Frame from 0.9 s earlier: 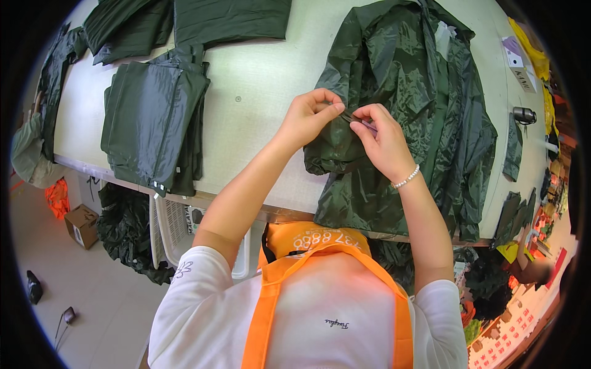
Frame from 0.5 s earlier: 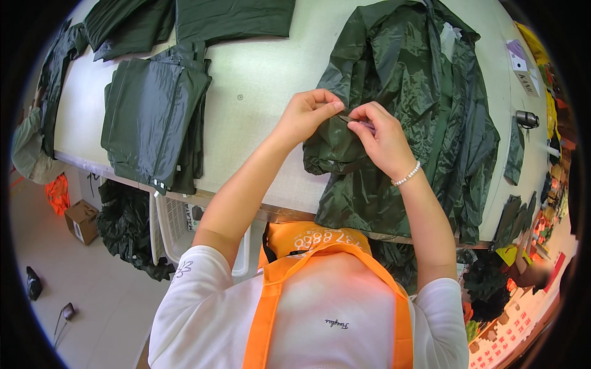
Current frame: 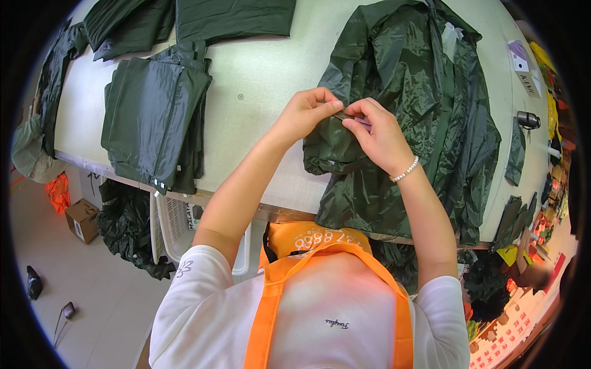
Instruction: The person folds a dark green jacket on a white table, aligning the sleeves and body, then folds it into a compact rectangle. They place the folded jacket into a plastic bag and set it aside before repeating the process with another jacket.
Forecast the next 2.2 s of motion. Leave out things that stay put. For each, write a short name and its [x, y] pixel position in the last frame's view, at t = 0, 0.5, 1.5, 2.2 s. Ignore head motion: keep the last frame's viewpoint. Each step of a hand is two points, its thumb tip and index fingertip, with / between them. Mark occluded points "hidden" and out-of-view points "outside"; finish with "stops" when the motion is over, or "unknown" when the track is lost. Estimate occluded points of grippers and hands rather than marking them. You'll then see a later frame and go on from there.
left hand: [339, 104]/[337, 110] [338, 102]/[334, 111] [338, 99]/[334, 109] [262, 231]/[253, 224]

